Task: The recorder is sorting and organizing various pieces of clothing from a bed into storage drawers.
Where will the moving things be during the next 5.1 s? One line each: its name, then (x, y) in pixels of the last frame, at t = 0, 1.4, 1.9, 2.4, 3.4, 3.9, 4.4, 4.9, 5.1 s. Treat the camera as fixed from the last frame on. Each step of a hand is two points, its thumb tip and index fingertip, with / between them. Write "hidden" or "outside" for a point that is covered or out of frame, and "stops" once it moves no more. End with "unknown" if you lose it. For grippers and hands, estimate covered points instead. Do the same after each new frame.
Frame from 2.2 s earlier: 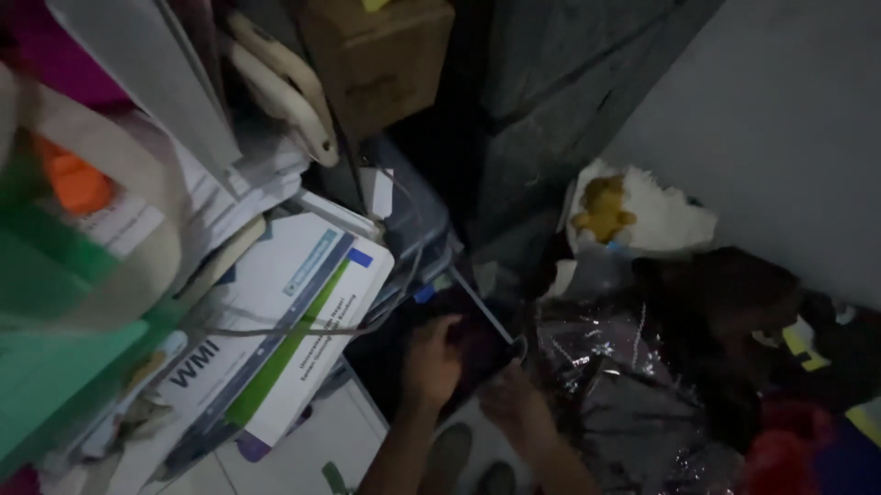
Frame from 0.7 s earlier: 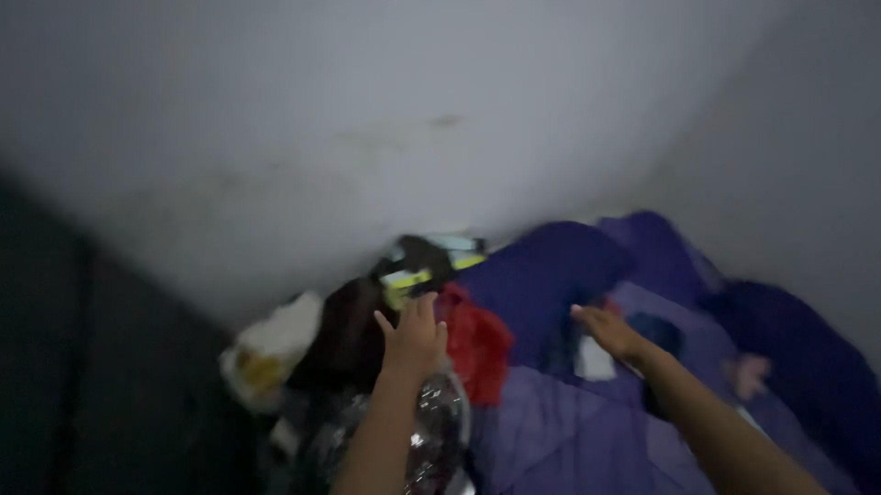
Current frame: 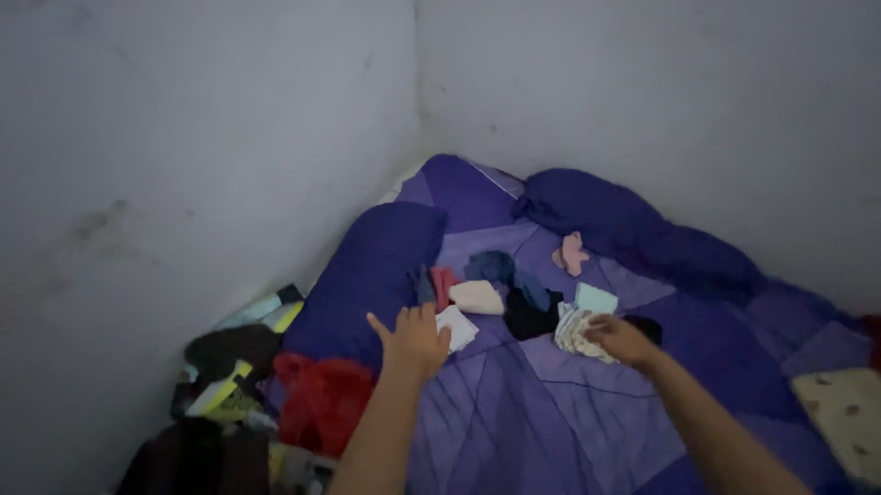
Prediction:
folded white cloth: (456, 329) (456, 340) (370, 383) outside outside outside outside outside outside
left hand: (443, 331)/(428, 314) (402, 368)/(398, 362) (329, 383)/(342, 369) outside outside outside outside outside outside
right hand: (583, 331)/(587, 326) (456, 346)/(456, 347) (382, 368)/(368, 376) outside unknown

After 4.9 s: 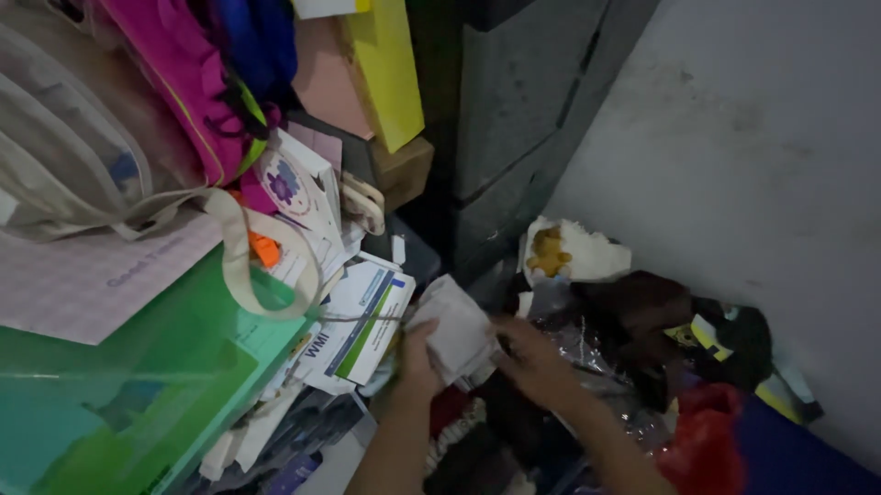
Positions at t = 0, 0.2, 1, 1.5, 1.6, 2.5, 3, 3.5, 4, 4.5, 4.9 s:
folded white cloth: (456, 330) (442, 305) (427, 298) (434, 310) (434, 311) (454, 340) hidden hidden hidden hidden hidden
plastic drawer of rolled clothes: (475, 419) (475, 419) (475, 419) (475, 419) (475, 419) (472, 409) (432, 364) (408, 354) (436, 350) hidden hidden
left hand: (431, 320)/(435, 315) (417, 308)/(426, 310) (415, 308)/(405, 306) (428, 316)/(418, 329) (430, 317)/(421, 331) (577, 451)/(576, 402) (478, 402)/(497, 364) (399, 414)/(403, 356) (617, 376)/(635, 326) outside outside
right hand: (496, 361)/(490, 336) (445, 355)/(432, 310) (428, 323)/(426, 308) (444, 365)/(432, 319) (443, 362)/(433, 318) (597, 420)/(558, 416) (519, 336)/(475, 344) (453, 288)/(401, 299) (753, 352)/(710, 342) outside outside

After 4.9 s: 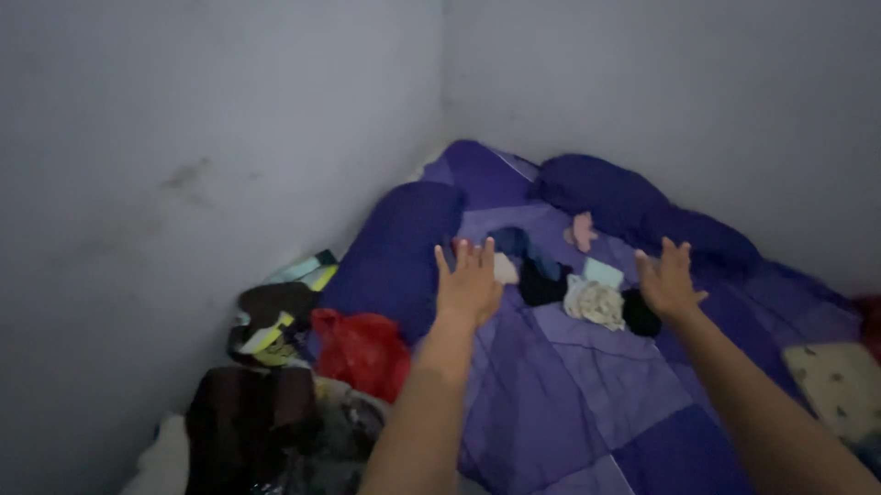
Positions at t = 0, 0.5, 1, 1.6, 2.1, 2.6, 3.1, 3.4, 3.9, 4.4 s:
folded cream garment: (504, 268) (504, 268) (504, 268) (504, 268) (497, 265) (500, 307) (501, 315) (505, 314) (502, 327) (571, 320)
folded black garment: (541, 285) (541, 285) (541, 285) (541, 285) (541, 282) (533, 341) (532, 337) (536, 343) (530, 339) (607, 310)
left hand: (498, 279)/(486, 238) (569, 274)/(558, 236) (522, 292)/(520, 265) (499, 305)/(502, 286) (490, 275)/(495, 262) (498, 323)/(499, 313) (503, 313)/(500, 303) (513, 313)/(516, 305) (505, 326)/(495, 321) (579, 292)/(576, 300)
right hand: (634, 249)/(662, 232) (669, 288)/(708, 274) (587, 318)/(607, 317) (553, 306)/(551, 308) (548, 284)/(553, 293) (547, 346)/(550, 348) (542, 341)/(555, 336) (560, 346)/(555, 349) (531, 339)/(539, 345) (585, 317)/(586, 321)

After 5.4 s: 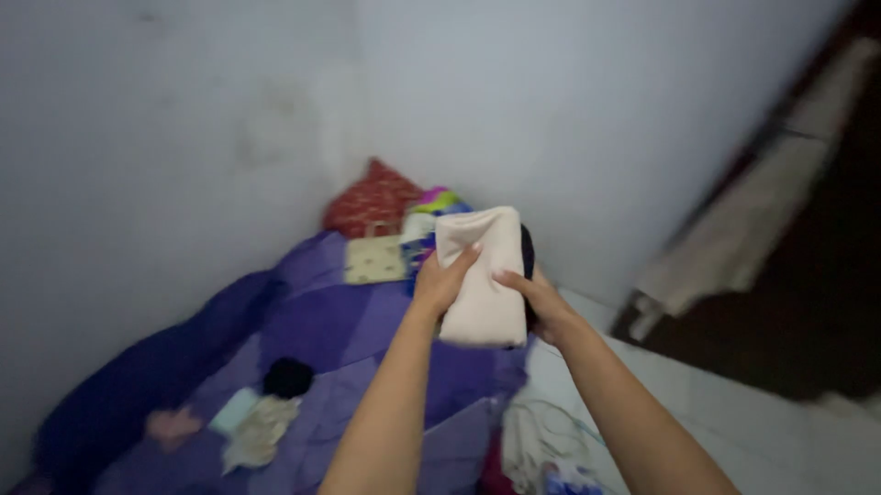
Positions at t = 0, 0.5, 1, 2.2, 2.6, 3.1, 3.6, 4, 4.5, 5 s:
folded cream garment: (482, 276) (857, 410) outside outside outside outside outside outside outside outside
folded black garment: (527, 268) outside outside hidden hidden outside outside hidden hidden hidden
left hand: (476, 248)/(467, 241) (849, 353)/(841, 361) outside outside outside outside outside outside outside outside
right hand: (505, 269)/(497, 258) outside/(861, 394) outside outside outside outside outside outside outside outside

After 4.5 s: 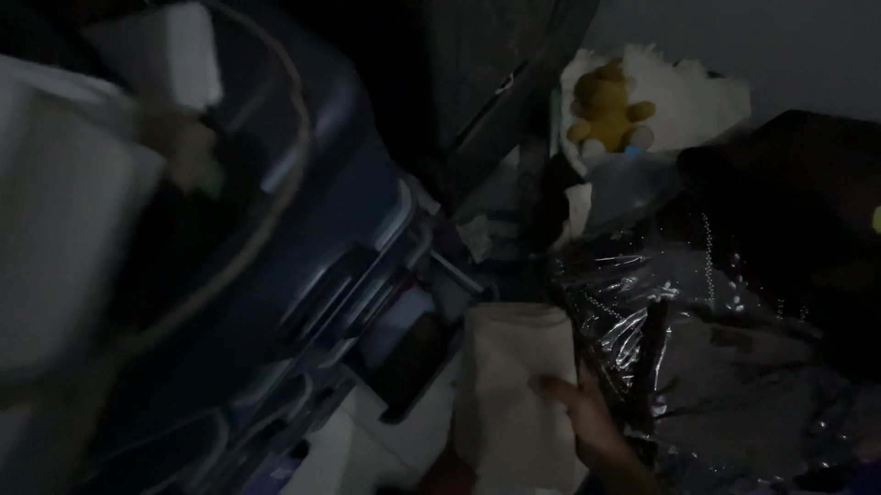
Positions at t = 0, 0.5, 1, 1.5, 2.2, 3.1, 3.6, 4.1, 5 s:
folded cream garment: (518, 396) (550, 417) (502, 388) (442, 353) (406, 326) (412, 300) (440, 315) (441, 295) (436, 282)
plastic drawer of folded clothes: (410, 344) (416, 326) (412, 295) (408, 276) stops
left hand: (409, 385)/(403, 387) (430, 401)/(423, 395) (424, 372)/(423, 368) (407, 305)/(401, 289) (400, 288)/(386, 264) (406, 288)/(386, 261) (454, 293)/(447, 273) (435, 326)/(433, 318) (417, 309)/(423, 289)
right hand: (537, 381)/(543, 357) (578, 414)/(577, 393) (529, 397)/(532, 386) (458, 338)/(526, 284) (403, 323)/(415, 299) (393, 333)/(418, 294) (407, 384)/(418, 358) (415, 405)/(425, 377) (472, 334)/(466, 334)

